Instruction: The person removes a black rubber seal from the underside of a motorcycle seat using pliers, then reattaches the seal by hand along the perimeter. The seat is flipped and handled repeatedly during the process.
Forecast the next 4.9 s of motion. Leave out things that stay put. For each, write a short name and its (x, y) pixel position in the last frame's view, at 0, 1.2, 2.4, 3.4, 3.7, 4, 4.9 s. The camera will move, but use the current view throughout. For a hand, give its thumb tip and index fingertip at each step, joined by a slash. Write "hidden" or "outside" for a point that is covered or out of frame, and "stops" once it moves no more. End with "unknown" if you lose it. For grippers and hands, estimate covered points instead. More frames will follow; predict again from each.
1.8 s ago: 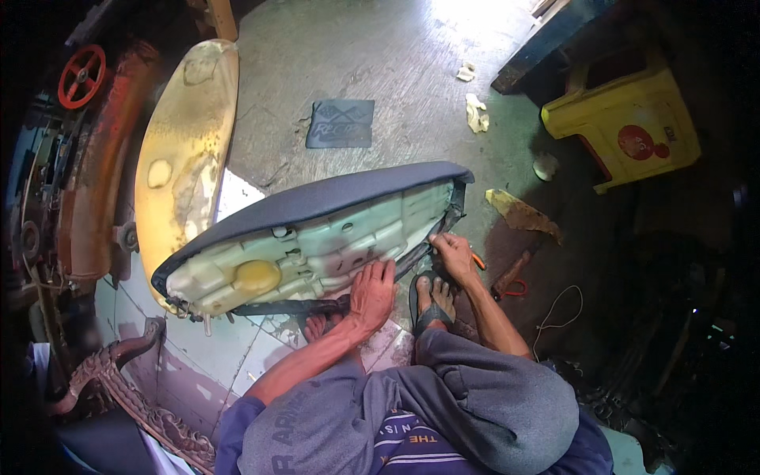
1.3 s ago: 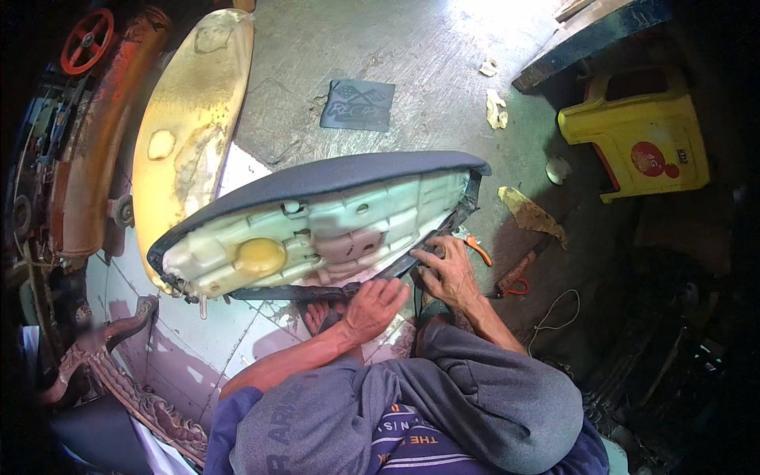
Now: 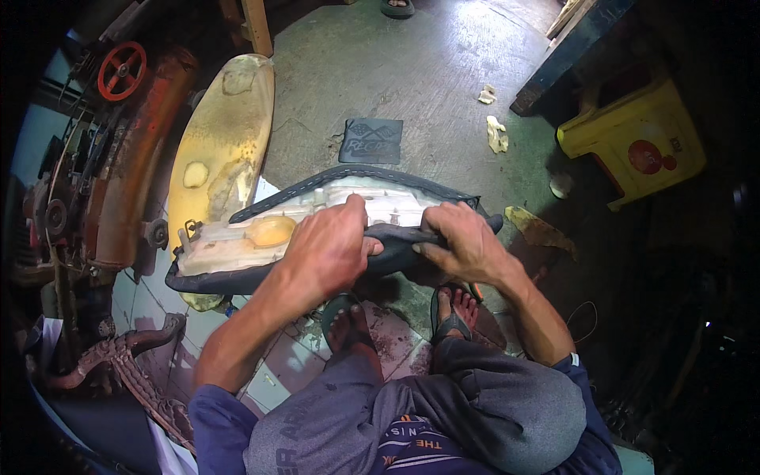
motorcycle seat with black cover and white plastic base: (332, 232) (328, 189) (341, 145) (330, 220) (332, 221) (333, 221) (335, 207)
left hand: (373, 246)/(354, 223) (320, 141)/(302, 134) (281, 66)/(268, 88) (273, 188)/(270, 209) (274, 190)/(275, 212) (272, 187)/(275, 204) (233, 140)/(286, 139)
right hand: (423, 251)/(430, 228) (394, 137)/(415, 121) (445, 233)/(444, 227) (363, 281)/(363, 271) (367, 281)/(365, 273) (369, 272)/(371, 259) (469, 188)/(463, 156)

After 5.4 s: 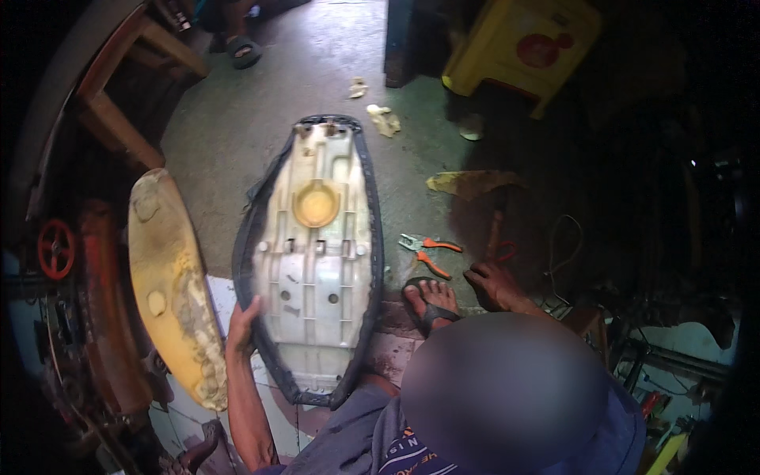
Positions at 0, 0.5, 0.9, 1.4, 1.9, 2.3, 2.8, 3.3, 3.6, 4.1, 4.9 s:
orange-handled scissors: (500, 254) (504, 258) (424, 227) (417, 209) (411, 204) (409, 220) (415, 222) (420, 231) (406, 241) (407, 244) (416, 245)
left hand: (254, 295)/(259, 289) (261, 321)/(248, 296) (254, 329)/(237, 314) (254, 322)/(235, 309) (254, 324)/(234, 313) (253, 319)/(235, 307) stops
right hand: (481, 281)/(470, 271) (494, 256)/(491, 247) (387, 213)/(385, 210) (373, 198)/(378, 202) (369, 194)/(378, 201) (371, 202)/(380, 207) (375, 212)/(380, 215) (376, 225)/(384, 226) (375, 231)/(378, 235) (369, 236)/(381, 238) (378, 248)/(381, 249)

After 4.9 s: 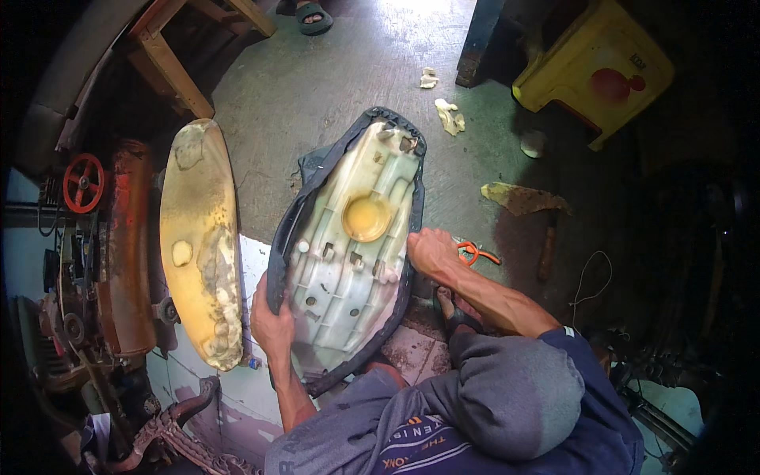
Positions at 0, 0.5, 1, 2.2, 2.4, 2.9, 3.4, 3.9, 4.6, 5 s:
motorcycle seat with black cover and white plastic base: (349, 252) (346, 251) (348, 252) (347, 255) (346, 254) (347, 253) (347, 256) (335, 248) (325, 234) (324, 235)
orange-handled scissors: (458, 251) (461, 258) (441, 266) (459, 258) (458, 300) (467, 280) (466, 286) (444, 295) (452, 241) (456, 248)
left hand: (283, 296)/(265, 274) (282, 293)/(264, 273) (283, 294)/(265, 274) (290, 305)/(272, 275) (287, 299)/(268, 270) (286, 300)/(267, 273) (287, 298)/(268, 272) (276, 287)/(254, 270) (270, 288)/(266, 282) (245, 289)/(264, 290)
right hand: (421, 245)/(423, 247) (418, 254)/(425, 262) (416, 255)/(423, 260) (420, 268)/(426, 267) (419, 269)/(424, 278) (426, 273)/(430, 271) (423, 274)/(431, 278) (411, 256)/(415, 264) (404, 229)/(412, 235) (409, 242)/(413, 240)

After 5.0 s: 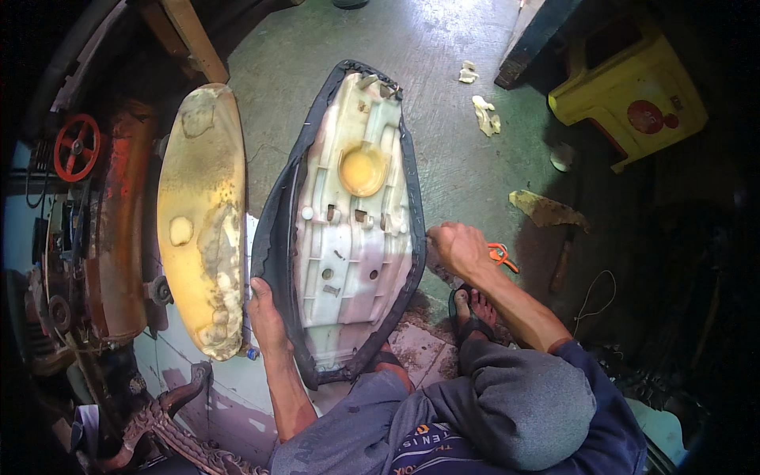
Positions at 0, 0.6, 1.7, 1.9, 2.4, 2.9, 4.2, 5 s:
motorcycle seat with black cover and white plastic base: (344, 223) (346, 222) (342, 225) (342, 224) (347, 205) stops
orange-handled scissors: (480, 252) (477, 258) (454, 291) (470, 285) (471, 249) (481, 240) (482, 258) (477, 263)
left hand: (253, 277)/(271, 277) (253, 275)/(267, 272) (250, 271)/(260, 265) (250, 273)/(262, 266) (249, 247)/(259, 243) (261, 252)/(271, 247) (265, 251)/(276, 246) (266, 249)/(275, 243)
right hand: (433, 240)/(436, 238) (426, 249)/(432, 253) (423, 263)/(428, 268) (423, 268)/(428, 264) (432, 230)/(434, 232) (434, 220)/(438, 228) (436, 242)/(440, 244) (432, 251)/(438, 251)

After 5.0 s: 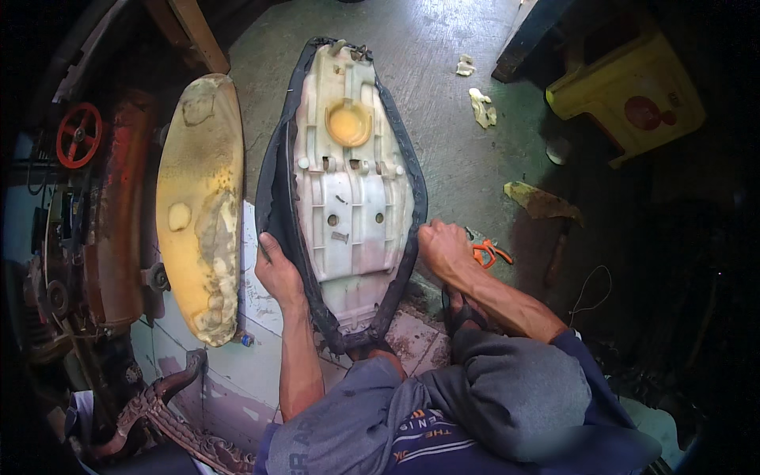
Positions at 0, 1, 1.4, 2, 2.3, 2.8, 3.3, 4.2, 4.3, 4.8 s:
motorcycle seat with black cover and white plastic base: (346, 194) (347, 194) (344, 194) (353, 177) (359, 175) stops
orange-handled scissors: (470, 252) (467, 267) (475, 270) (462, 244) (503, 239) (501, 245) (504, 246) (508, 254) (507, 263) (504, 269)
left hand: (262, 232)/(271, 228) (264, 232)/(277, 230) (258, 229)/(266, 225) (273, 224)/(281, 215) (302, 230)/(315, 224) (310, 226)/(320, 219) (306, 230)/(312, 222) (307, 229)/(317, 224) (306, 229)/(316, 225) (312, 231)/(316, 225)
right hand: (425, 239)/(432, 240) (420, 263)/(425, 262) (423, 266)/(433, 266) (440, 223)/(445, 226) (460, 221)/(463, 219) (462, 227)/(463, 227) (460, 232)/(465, 237) (465, 244)/(466, 241) (469, 255)/(469, 254) (461, 258)/(462, 254)

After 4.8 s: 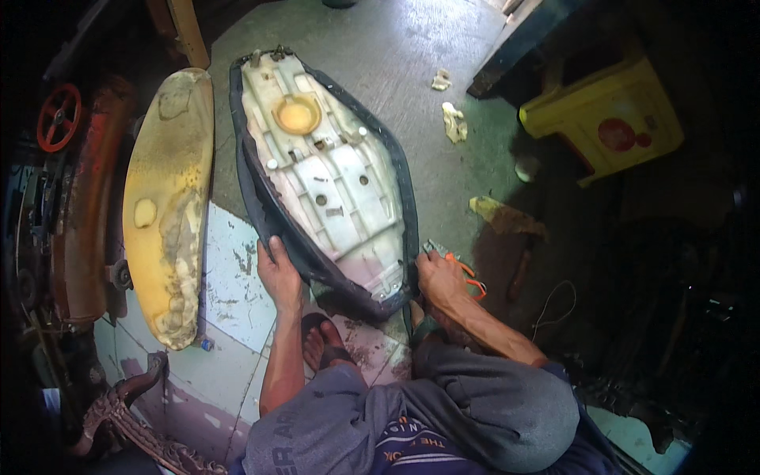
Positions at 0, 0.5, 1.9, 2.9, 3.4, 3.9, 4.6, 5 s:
motorcycle seat with black cover and white plastic base: (327, 182) (327, 184) (323, 184) (341, 169) stops
orange-handled scissors: (465, 284) (475, 279) (444, 297) (476, 286) (468, 281) (463, 288) (461, 304) (483, 294)
left hand: (273, 238)/(277, 232) (262, 235)/(270, 229) (268, 240)/(268, 231) (332, 221)/(327, 214) (335, 229)/(333, 225) (335, 233)/(329, 225) (336, 232)/(339, 234) (333, 231)/(337, 235)
right hand: (422, 271)/(423, 268) (433, 274)/(432, 271) (422, 288)/(425, 285) (456, 263)/(460, 266) (451, 263)/(449, 272) (444, 263)/(442, 267) (447, 261)/(441, 275) (449, 272)/(449, 270)

